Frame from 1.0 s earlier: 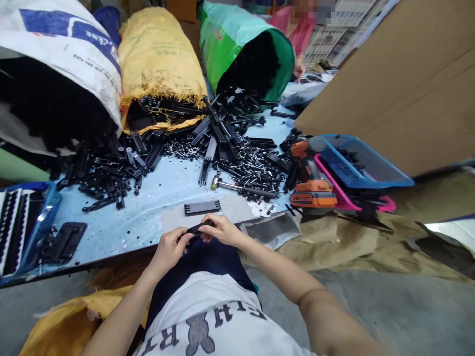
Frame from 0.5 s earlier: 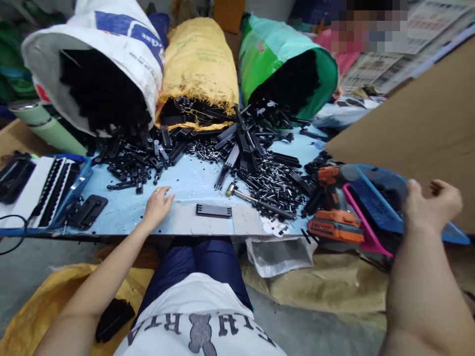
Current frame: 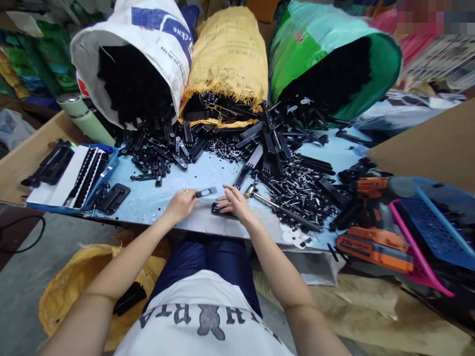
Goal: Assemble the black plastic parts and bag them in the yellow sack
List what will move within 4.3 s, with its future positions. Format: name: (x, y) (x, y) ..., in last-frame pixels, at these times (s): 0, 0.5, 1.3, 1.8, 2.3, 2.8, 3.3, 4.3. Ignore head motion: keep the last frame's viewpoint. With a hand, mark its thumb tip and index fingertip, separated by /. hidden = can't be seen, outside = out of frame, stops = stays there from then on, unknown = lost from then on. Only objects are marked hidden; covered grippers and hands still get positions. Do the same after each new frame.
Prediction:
slotted black plastic bar: (225, 210) (225, 210) (232, 207) (231, 214) (224, 206) (218, 212) (214, 210) (199, 214)
short black plastic link: (206, 192) (206, 226) (208, 210) (210, 202) (208, 198) (206, 205) (207, 208) (210, 215)
long black plastic arm: hidden hidden hidden hidden hidden hidden (276, 137) (250, 183)
left hand: (197, 199)/(198, 194) (204, 233)/(197, 245) (209, 215)/(214, 207) (213, 209)/(217, 198) (212, 206)/(215, 193) (208, 207)/(211, 193) (211, 212)/(217, 205) (230, 207)/(227, 192)
right hand: (221, 195)/(218, 192) (212, 232)/(212, 227) (226, 207)/(225, 196) (224, 209)/(220, 194) (218, 210)/(217, 191) (225, 197)/(224, 185) (284, 143)/(290, 139) (256, 182)/(241, 181)

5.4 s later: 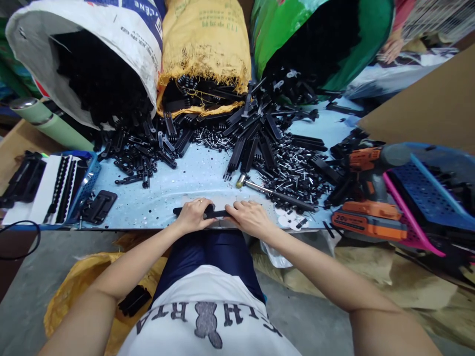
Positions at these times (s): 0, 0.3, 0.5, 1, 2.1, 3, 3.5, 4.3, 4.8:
slotted black plastic bar: (193, 210) (208, 209) (208, 209) (208, 209) (211, 210) (215, 206) (223, 273) (207, 168) (199, 167)
short black plastic link: (193, 214) (193, 214) (193, 214) (193, 214) (187, 228) (184, 250) (181, 277) hidden hidden
long black plastic arm: (223, 214) (236, 217) (238, 222) (240, 220) (240, 220) (239, 211) (241, 285) (208, 173) (199, 173)
small metal pin: hidden hidden hidden (203, 157) (193, 206) hidden hidden hidden hidden
left hand: (217, 222)/(213, 207) (218, 172)/(220, 163) (206, 145)/(210, 143) (201, 160)/(203, 156) (192, 207)/(195, 204) (218, 217)/(216, 203) (187, 278)/(213, 264) (198, 163)/(192, 150) (145, 154)/(147, 151)
right hand: (226, 216)/(229, 211) (237, 220)/(240, 214) (239, 224)/(241, 216) (292, 167)/(290, 163) (229, 210)/(228, 214) (232, 218)/(240, 208) (212, 257)/(201, 249) (209, 121)/(205, 117) (226, 212)/(221, 216)

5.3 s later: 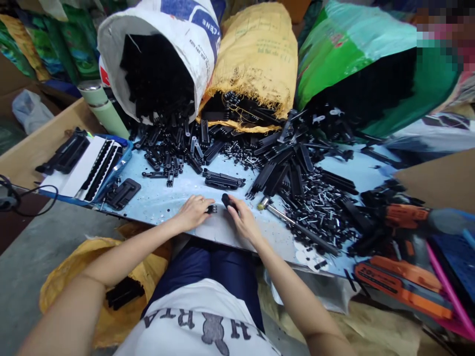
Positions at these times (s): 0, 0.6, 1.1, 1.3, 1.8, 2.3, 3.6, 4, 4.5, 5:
slotted black plastic bar: (230, 205) (240, 221) (235, 224) (233, 225) (226, 216) (225, 216) (226, 219) (218, 220) (216, 221) (232, 226)
short black plastic link: (211, 210) (224, 212) (216, 213) hidden hidden hidden hidden hidden hidden (218, 235)
long black plastic arm: hidden hidden hidden hidden hidden (313, 134) (302, 197) (254, 242) (256, 238) (271, 242)
left hand: (209, 214)/(216, 206) (228, 213)/(231, 202) (220, 213)/(218, 202) (227, 226)/(241, 222) (221, 217)/(227, 210) (225, 218)/(232, 210) (227, 223)/(233, 216) (238, 235)/(238, 220) (240, 244)/(234, 225) (239, 162)/(240, 160)
right hand: (227, 208)/(224, 197) (233, 217)/(231, 199) (243, 207)/(238, 198) (291, 179)/(290, 174) (330, 181)/(336, 176) (299, 140)/(303, 137) (284, 202)/(283, 190) (247, 244)/(251, 239) (248, 239)/(252, 233) (268, 234)/(266, 225)

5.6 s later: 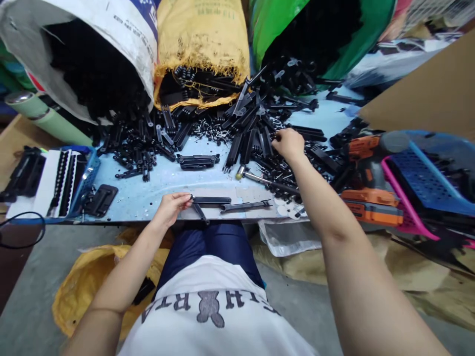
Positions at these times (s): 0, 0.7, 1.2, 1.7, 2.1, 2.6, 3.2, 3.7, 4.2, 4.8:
slotted black plastic bar: (212, 201) (208, 201) (208, 201) (199, 203) (200, 202) (215, 201) (210, 203) (219, 264) (198, 169) (196, 162)
short black plastic link: (200, 213) (200, 213) (197, 211) (197, 211) hidden hidden hidden (204, 262) hidden hidden
long black plastic arm: (246, 206) (246, 206) (246, 206) (246, 206) (246, 206) (235, 209) (218, 210) (227, 273) (204, 173) (197, 168)
left hand: (191, 197)/(189, 196) (194, 196)/(191, 193) (193, 196)/(190, 194) (201, 212)/(197, 218) (199, 213)/(197, 216) (218, 202)/(211, 199) (207, 197)/(199, 203) (191, 262)/(214, 246) (210, 179)/(210, 162) (144, 177)/(139, 177)
right hand: (274, 140)/(275, 137) (227, 199)/(228, 199) (225, 205)/(223, 202) (195, 207)/(187, 197) (192, 207)/(188, 196) (233, 212)/(245, 209) (214, 218)/(217, 202) unknown

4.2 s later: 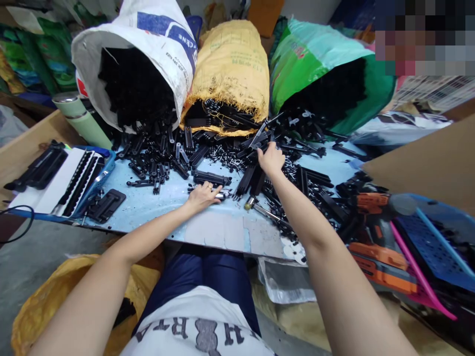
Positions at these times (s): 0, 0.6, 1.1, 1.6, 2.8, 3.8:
slotted black plastic bar: hidden (246, 173) (225, 218) (225, 226) (216, 224) (204, 225)
short black plastic link: hidden (144, 184) (200, 207) (204, 214) hidden hidden
long black plastic arm: hidden hidden hidden hidden (265, 127) (233, 239)
left hand: (220, 204)/(223, 187) (157, 190)/(151, 188) (199, 210)/(203, 201) (203, 215)/(207, 207) (209, 225)/(225, 220) (230, 249)/(225, 224)
right hand: (260, 151)/(268, 146) (246, 175)/(250, 163) (217, 214)/(217, 200) (223, 227)/(220, 214) (252, 147)/(246, 138) (236, 243)/(240, 239)

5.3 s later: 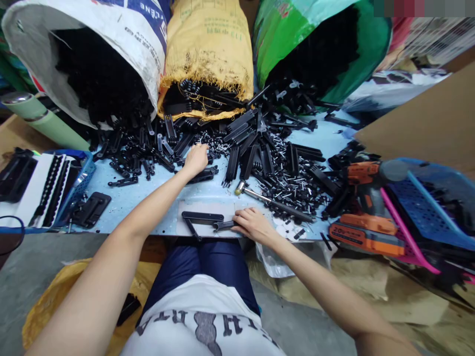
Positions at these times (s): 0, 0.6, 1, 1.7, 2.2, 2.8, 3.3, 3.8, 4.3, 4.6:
slotted black plastic bar: (203, 217) (203, 217) (203, 217) (203, 217) (206, 217) (205, 217) (203, 219) (192, 219) stops
long black plastic arm: (232, 224) (237, 223) (237, 223) (237, 223) (237, 223) (237, 223) (233, 226) (233, 238) stops
small metal pin: hidden (190, 184) (182, 212) (178, 211) (187, 213) hidden hidden hidden hidden hidden
small metal pin: hidden hidden hidden hidden (218, 202) (218, 218) hidden hidden hidden hidden
left hand: (205, 155)/(209, 152) (192, 184)/(190, 181) (181, 212)/(180, 209) (178, 211)/(178, 209) (184, 219)/(189, 214) (195, 224)/(197, 214) (214, 232)/(215, 222) (195, 230)/(191, 235) (193, 227)/(191, 232) (192, 227)/(190, 232)
right hand: (233, 228)/(232, 222) (278, 156)/(279, 153) (279, 159)/(278, 155) (221, 150)/(220, 151) (220, 202)/(221, 201) (222, 225)/(217, 220) (223, 230)/(216, 216) (186, 226)/(177, 215) (186, 222)/(177, 210) (185, 222)/(178, 210)

